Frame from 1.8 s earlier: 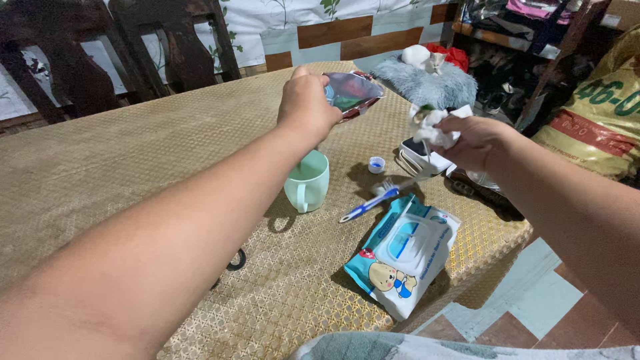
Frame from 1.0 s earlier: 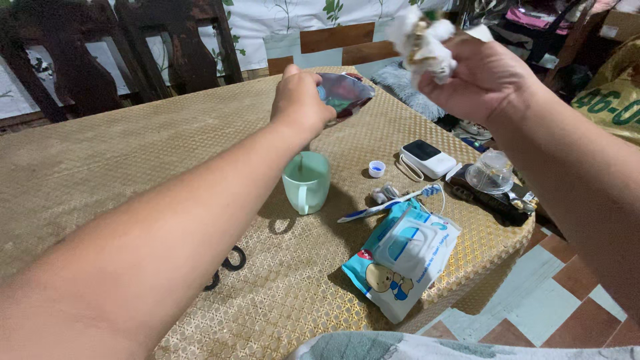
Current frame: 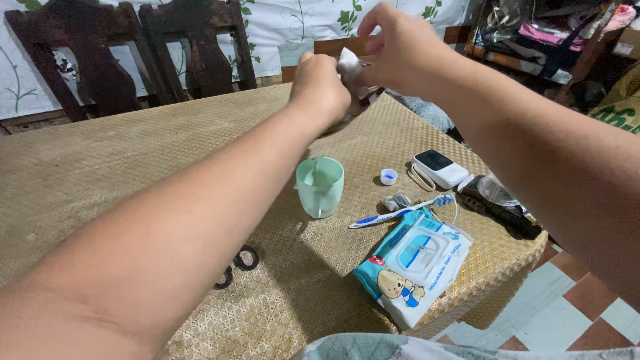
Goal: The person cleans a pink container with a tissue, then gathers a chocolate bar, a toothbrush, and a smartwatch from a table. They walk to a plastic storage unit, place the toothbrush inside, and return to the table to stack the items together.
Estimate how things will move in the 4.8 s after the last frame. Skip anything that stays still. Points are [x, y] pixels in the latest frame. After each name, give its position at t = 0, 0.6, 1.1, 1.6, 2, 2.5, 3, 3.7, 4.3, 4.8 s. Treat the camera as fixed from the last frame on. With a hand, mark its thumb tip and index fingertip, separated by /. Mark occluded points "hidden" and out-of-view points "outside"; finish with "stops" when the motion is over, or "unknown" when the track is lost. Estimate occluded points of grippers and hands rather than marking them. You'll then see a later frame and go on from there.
dark brown foil pouch: [358, 104] [359, 91] [353, 93] [357, 92] [349, 96] [341, 102] [349, 106] [360, 111] [356, 97] [354, 97]
large crumpled stained tissue: [350, 72] [343, 94] [336, 95] [343, 93] hidden hidden hidden hidden hidden hidden
small crumpled tissue wad: [397, 202] [397, 202] [386, 148] [369, 66] hidden hidden hidden hidden hidden hidden
left hand: [339, 88]/[339, 73] [353, 104]/[350, 84] [343, 108]/[329, 72] [347, 109]/[345, 83] [350, 90]/[345, 53] [332, 101]/[329, 60] [347, 93]/[342, 54] [357, 97]/[354, 59] [343, 92]/[333, 60] [342, 99]/[332, 63]
right hand: [363, 82]/[369, 35] [396, 65]/[390, 59] [385, 212]/[416, 207] [368, 76]/[382, 54] [350, 69]/[346, 60] [348, 77]/[329, 77] [350, 84]/[336, 81] [363, 77]/[362, 68] [400, 80]/[400, 91] [389, 189]/[385, 179]

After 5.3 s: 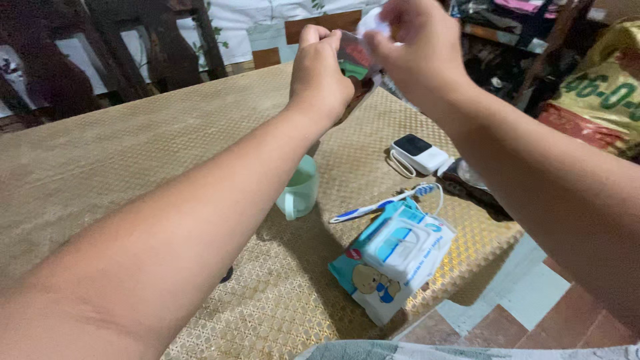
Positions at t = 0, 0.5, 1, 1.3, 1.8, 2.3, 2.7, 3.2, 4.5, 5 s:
dark brown foil pouch: [358, 74] [396, 82] [412, 77] [413, 79] [411, 81] [408, 78] [381, 94] [366, 98] [361, 106] [364, 103]
clear plastic cup: [470, 174] [470, 174] [470, 174] [484, 161] [484, 157] [539, 49] [457, 4] outside [412, 38] [416, 24]
left hand: [346, 75]/[343, 34] [387, 83]/[384, 39] [397, 87]/[389, 38] [398, 90]/[391, 44] [398, 94]/[390, 49] [397, 86]/[386, 46] [385, 67]/[371, 30] [383, 54]/[359, 14] [372, 84]/[371, 20] [375, 76]/[366, 18]
right hand: [371, 35]/[387, 16] [403, 47]/[409, 42] [449, 155]/[473, 124] [462, 153]/[480, 131] [462, 155]/[479, 150] [507, 54]/[499, 50] [411, 39]/outside [393, 35]/outside [391, 91]/[397, 19] [390, 70]/outside

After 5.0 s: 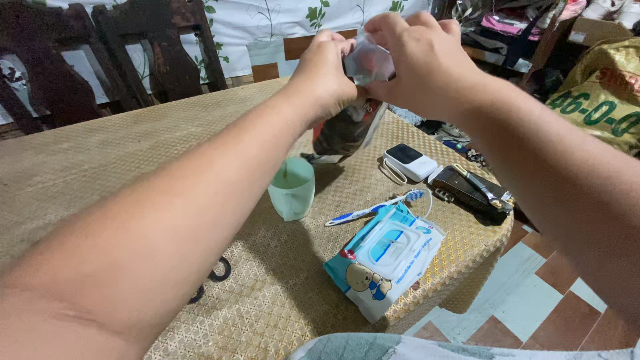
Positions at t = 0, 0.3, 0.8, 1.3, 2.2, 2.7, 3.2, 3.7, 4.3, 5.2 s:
dark brown foil pouch: [352, 122] [355, 122] [367, 102] [370, 98] [364, 95] [365, 92] [354, 92] [362, 96] [366, 103] [363, 104]
short white charging cable: [431, 200] [431, 200] [431, 200] [425, 205] [400, 141] [404, 151] [398, 149] [397, 151] [454, 186] [454, 190]
left hand: [362, 98]/[355, 45] [368, 94]/[367, 42] [362, 86]/[353, 33] [359, 91]/[347, 43] [351, 104]/[343, 58] [351, 102]/[343, 56] [341, 103]/[332, 58] [348, 106]/[340, 61] [354, 118]/[346, 69] [350, 120]/[344, 72]
right hand: [375, 93]/[374, 28] [374, 82]/[387, 45] [427, 33]/[416, 29] [427, 208]/[437, 210] [416, 123]/[415, 124] [413, 166]/[432, 164] [397, 159]/[404, 152] [396, 156]/[392, 159] [414, 176]/[419, 160] [421, 172]/[421, 180]

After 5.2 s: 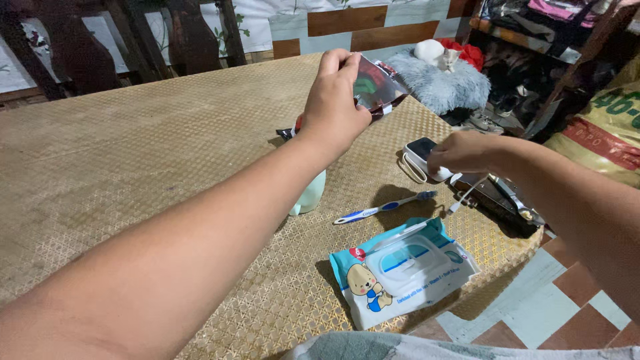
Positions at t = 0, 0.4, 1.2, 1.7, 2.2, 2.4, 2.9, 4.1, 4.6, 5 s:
dark brown foil pouch: [376, 90] [377, 89] [378, 86] [381, 85] [379, 88] [376, 88] [381, 87] [409, 86] stops
blue and white toothbrush: [386, 207] [386, 207] [386, 207] [386, 207] [394, 180] [420, 139] [410, 170] [402, 173] stops
left hand: [360, 106]/[358, 52] [362, 108]/[360, 53] [365, 104]/[359, 49] [367, 102]/[362, 46] [366, 104]/[359, 50] [363, 102]/[356, 49] [365, 103]/[359, 48] [395, 100]/[389, 45] stops
right hand: [435, 168]/[433, 177] [427, 190]/[423, 176] [410, 121]/[432, 103] [399, 173]/[406, 157] [396, 188]/[398, 182] [416, 145]/[420, 141] [417, 154]/[417, 150] [480, 197]/[501, 167] [482, 201]/[504, 167] [484, 206]/[509, 169]

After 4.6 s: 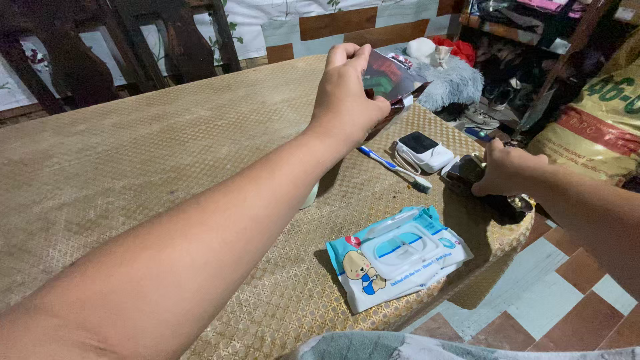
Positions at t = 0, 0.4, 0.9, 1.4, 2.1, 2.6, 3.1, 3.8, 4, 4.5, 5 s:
dark brown foil pouch: [390, 84] [389, 85] [392, 85] [395, 86] [394, 86] [389, 87] [368, 117] [355, 116] [354, 113] [345, 115] [349, 120]
dark razor packaging box: [484, 188] [483, 189] [475, 187] [484, 180] [495, 165] [466, 58] [372, 10] outside outside [358, 9] [356, 21]
left hand: [379, 99]/[367, 45] [378, 99]/[366, 45] [381, 100]/[369, 46] [383, 101]/[372, 47] [381, 103]/[370, 46] [384, 83]/[364, 36] [377, 80]/[367, 58] [373, 73]/[352, 45] [368, 67]/[340, 28] [354, 67]/[350, 45] [356, 76]/[347, 29]
right hand: [473, 193]/[494, 158] [475, 198]/[499, 160] [472, 202]/[497, 161] [483, 202]/[507, 161] [476, 187]/[520, 146] [454, 39]/[487, 30] outside [378, 37]/outside [366, 32]/outside [355, 47]/[392, 29] [353, 56]/[393, 14]

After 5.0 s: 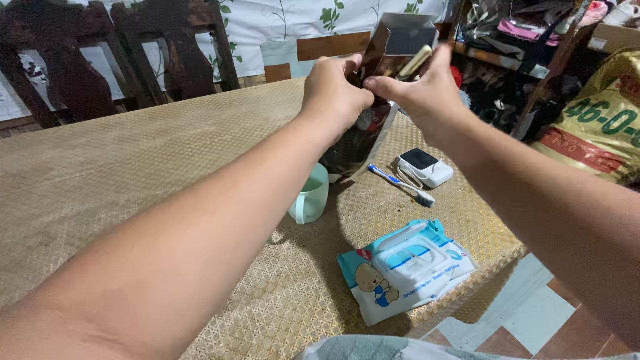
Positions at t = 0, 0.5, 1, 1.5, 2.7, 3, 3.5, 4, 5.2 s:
dark brown foil pouch: [362, 136] [362, 135] [363, 129] [371, 132] [350, 84] [348, 84] [344, 91] [342, 98] [318, 98]
blue and white toothbrush: [400, 183] [400, 183] [400, 183] [400, 183] [400, 183] [400, 183] [392, 168] [419, 143] [426, 83]
dark razor packaging box: [398, 54] [408, 64] [402, 54] [404, 48] [343, 16] [331, 19] [320, 32] [318, 38] [291, 39]
white and black power bank with strap: [425, 168] [425, 168] [425, 168] [425, 168] [425, 168] [425, 168] [425, 168] [421, 168] [426, 123]
left hand: [370, 97]/[362, 56] [349, 85]/[313, 32] [354, 74]/[307, 25] [385, 124]/[337, 32] [360, 43]/outside [357, 28]/outside [352, 42]/[295, 7] [350, 48]/[291, 16] [325, 48]/[249, 10]
right hand: [370, 80]/[404, 45] [394, 91]/[391, 61] [380, 79]/[391, 63] [391, 54]/[405, 53] [437, 102]/[436, 104] [419, 174]/[416, 170] [414, 174]/[410, 164] [401, 177]/[439, 148] [384, 126]/[409, 110]

